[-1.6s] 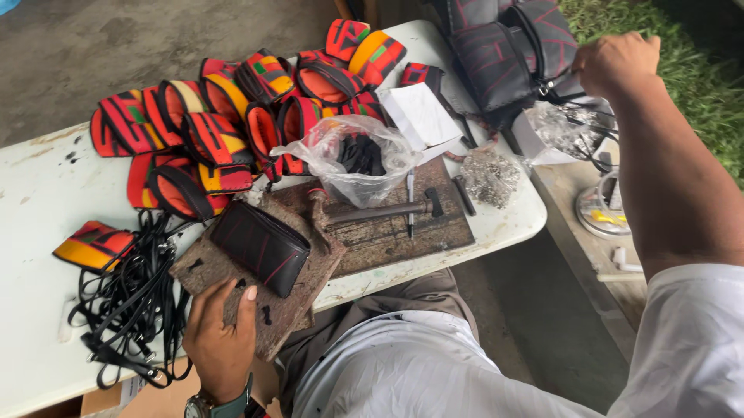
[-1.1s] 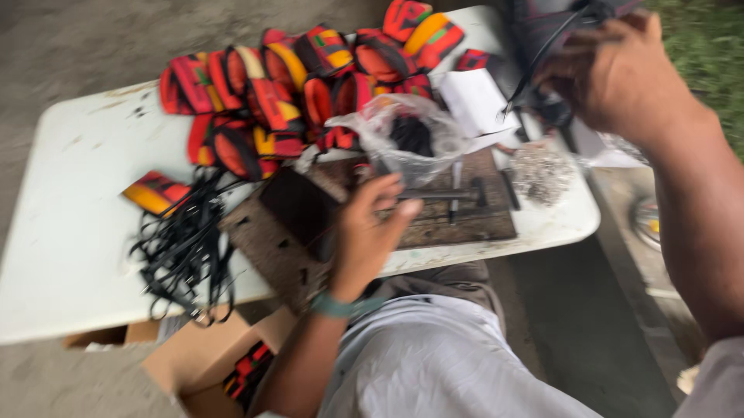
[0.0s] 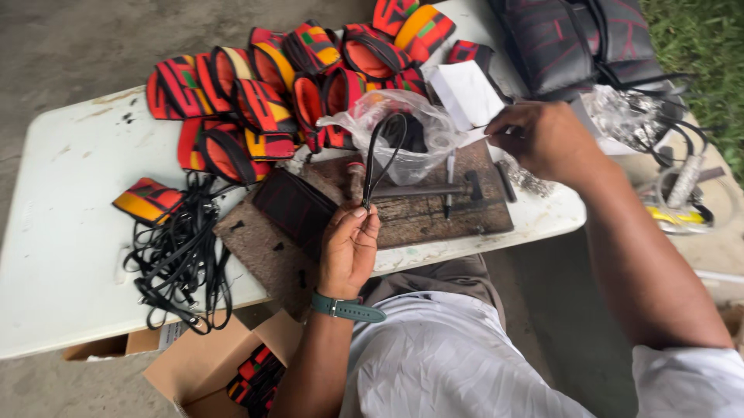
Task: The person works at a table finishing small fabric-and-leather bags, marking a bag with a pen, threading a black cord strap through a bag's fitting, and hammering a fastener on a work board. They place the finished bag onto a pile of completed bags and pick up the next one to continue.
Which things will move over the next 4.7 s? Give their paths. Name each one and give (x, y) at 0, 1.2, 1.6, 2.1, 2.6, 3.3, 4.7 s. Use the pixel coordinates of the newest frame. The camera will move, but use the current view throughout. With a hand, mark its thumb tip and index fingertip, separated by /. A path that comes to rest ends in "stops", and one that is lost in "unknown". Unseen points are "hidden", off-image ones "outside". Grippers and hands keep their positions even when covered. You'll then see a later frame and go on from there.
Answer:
black wrist strap with metal ring: (379, 157) (327, 193) (321, 209) (344, 230) (375, 273) (400, 243) (404, 264)
small black leather tab: hidden hidden hidden (404, 135) (406, 118) (408, 194) (431, 244)
left hand: (361, 211)/(359, 200) (382, 210)/(376, 200) (371, 203)/(365, 193) (361, 217)/(361, 208) (357, 263)/(364, 213) (391, 207)/(392, 192) (403, 266)/(406, 244)
right hand: (492, 139)/(489, 132) (371, 201)/(365, 191) (407, 140)/(397, 133) (413, 141)/(406, 129) (430, 117)/(422, 105) (420, 192)/(417, 180) (426, 257)/(432, 241)

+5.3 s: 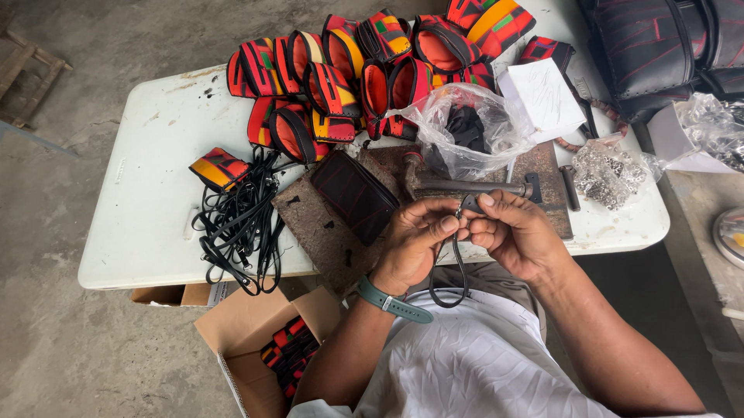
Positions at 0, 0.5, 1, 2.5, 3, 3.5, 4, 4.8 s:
black wrist strap with metal ring: (448, 265) (448, 267) (447, 263) (455, 252) (451, 287) (446, 295) (455, 289) (508, 226)
small black leather tab: (472, 204) (471, 202) (464, 209) (468, 237) (467, 243) (462, 247) (458, 243) (531, 174)
left hand: (452, 223)/(456, 205) (446, 211)/(453, 203) (446, 212)/(453, 203) (453, 251)/(449, 228) (452, 256)/(447, 231) (459, 261)/(460, 238) (465, 259)/(464, 235) (425, 219)/(405, 208)
right hand: (489, 198)/(482, 205) (487, 197)/(482, 207) (482, 207)/(480, 209) (486, 249)/(490, 240) (487, 257)/(488, 238) (482, 260)/(483, 243) (479, 258)/(479, 240) (528, 180)/(522, 175)

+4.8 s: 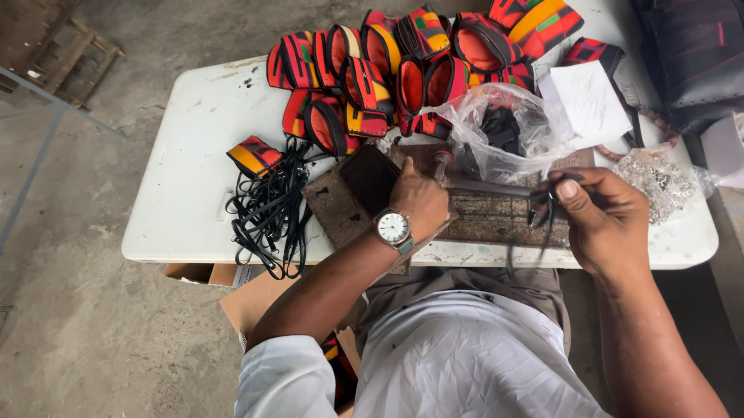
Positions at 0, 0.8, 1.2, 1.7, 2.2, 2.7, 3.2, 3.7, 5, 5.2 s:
black wrist strap with metal ring: (537, 232) (494, 242) (480, 272) (466, 280) (448, 274) (458, 282) (460, 278) (462, 283) (445, 275) (445, 273)
small black leather tab: (566, 180) (478, 206) (438, 224) (439, 225) (419, 231) (447, 225) (445, 232) hidden (424, 232) (425, 232)
black leather pouch with red stitching: (372, 180) (415, 194) (421, 195) (418, 193) (420, 195) (447, 188) (440, 190) (440, 189) (422, 193) (421, 194)
left hand: (451, 219)/(432, 207) (421, 212)/(423, 222) (428, 223)/(430, 229) (433, 222)/(429, 229) (415, 222)/(418, 217) (441, 222)/(445, 222) (444, 230)/(444, 228) (444, 230)/(448, 221) (420, 225)/(425, 217) (421, 226)/(425, 220)
right hand: (562, 186)/(557, 181) (482, 208)/(476, 201) (446, 226)/(466, 222) (448, 229)/(458, 222) (585, 220)/(588, 213) (455, 226)/(457, 199) (453, 232)/(453, 207) (454, 231)/(459, 200) (640, 94)/(684, 67) (620, 94)/(631, 97)

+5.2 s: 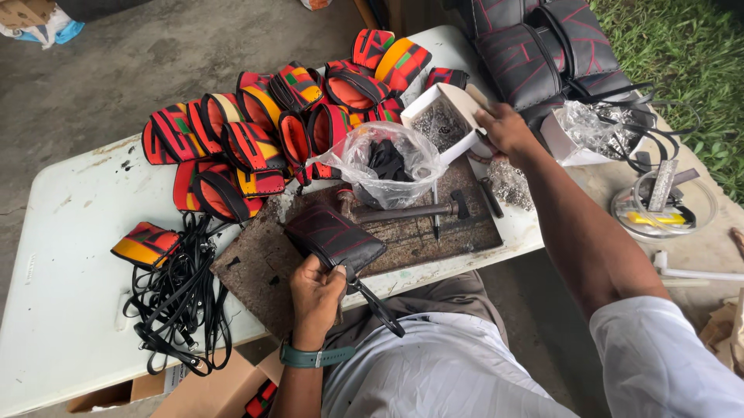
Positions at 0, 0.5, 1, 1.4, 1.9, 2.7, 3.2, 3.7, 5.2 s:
black wrist strap with metal ring: (379, 308) (377, 311) (376, 312) (365, 314) (400, 309) (403, 301) (400, 303) (405, 298) (417, 278)
small black leather tab: (349, 273) (348, 275) (341, 276) (328, 280) (361, 254) (356, 251) (356, 251) (361, 245) (396, 256)
black leather pouch with red stitching: (335, 237) (335, 238) (331, 241) (319, 249) (354, 232) (354, 230) (354, 227) (357, 224) (334, 247)
small white cardboard box of rivets: (444, 121) (462, 120) (455, 129) stops
left hand: (344, 268)/(346, 261) (342, 270)/(346, 261) (333, 270)/(335, 263) (320, 272)/(320, 256) (353, 253)/(355, 243) (347, 248)/(349, 235) (349, 250)/(351, 228) (355, 244)/(356, 229) (396, 270)/(392, 270)
right hand: (476, 108)/(487, 107) (490, 119)/(503, 123) outside (456, 147)/(448, 140) (464, 116)/(473, 127) (469, 132)/(471, 133) (465, 133)/(467, 128) (461, 116)/(459, 110) (405, 262)/(391, 240)

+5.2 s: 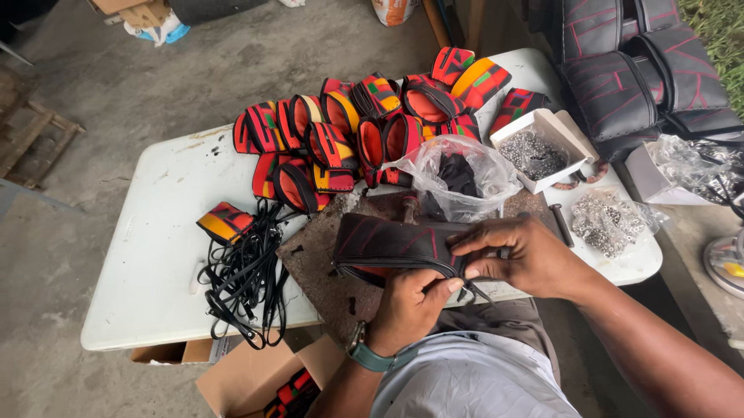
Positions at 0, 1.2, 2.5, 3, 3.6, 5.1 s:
black wrist strap with metal ring: (478, 291) (440, 331) (413, 164) (398, 161) (402, 172) (363, 181)
small black leather tab: (458, 266) hidden (420, 221) (415, 230) (409, 235) (378, 232)
black leather pouch with red stitching: (399, 248) (415, 240) (424, 218) (425, 225) (423, 229) (393, 235)
left hand: (457, 280)/(452, 280) (409, 253)/(415, 235) (417, 236)/(417, 231) (417, 246)/(417, 237) (402, 244)/(399, 241) (379, 235)/(375, 242)
right hand: (467, 273)/(455, 250) (429, 307)/(411, 261) (422, 239)/(431, 210) (427, 238)/(427, 215) (458, 232)/(462, 207) (537, 152)/(544, 153)

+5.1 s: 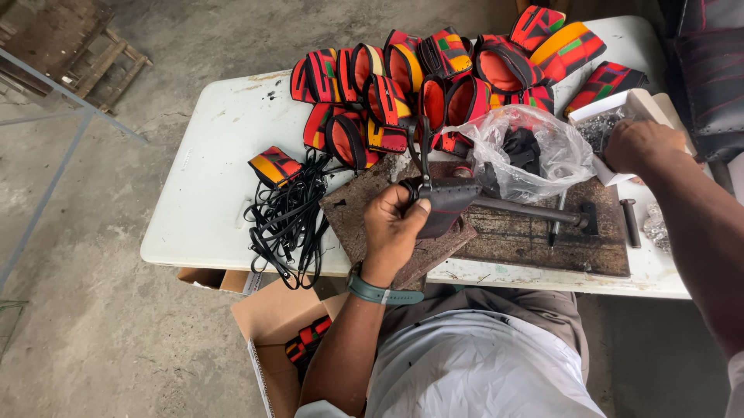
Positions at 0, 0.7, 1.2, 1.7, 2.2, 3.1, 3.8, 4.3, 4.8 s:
black wrist strap with metal ring: (420, 142) (449, 144) (443, 152) (447, 155) (485, 168) (447, 223) (579, 237) (486, 259) (534, 278)
small black leather tab: (427, 197) (459, 195) (484, 201) (501, 218) (498, 217) (407, 252) (537, 263) (510, 265) (495, 277)
black leather pouch with red stitching: (442, 203) (472, 196) (483, 188) (445, 209) (489, 205) (419, 287) (519, 292) (488, 294) (477, 309)
hammer with dark metal handle: (511, 207) (511, 207) (511, 207) (511, 207) (503, 215) (495, 223) (488, 219) stops
worn brown square work board: (386, 221) (386, 221) (386, 221) (386, 221) (386, 221) (386, 221) (386, 221) (386, 221) (375, 199)
left hand: (426, 201)/(421, 207) (456, 204)/(449, 207) (485, 220)/(478, 212) (496, 238)/(489, 228) (488, 231)/(481, 227) (393, 265)/(396, 259) (520, 265)/(520, 266) (432, 257)/(425, 241) (381, 260)/(377, 230)
right hand: (616, 139)/(623, 142) (537, 206)/(546, 197) (499, 217)/(539, 189) (506, 231)/(528, 177) (504, 237)/(515, 188) (423, 252)/(417, 236) (563, 346)/(563, 297) (530, 323)/(538, 298) (512, 346)/(525, 318)

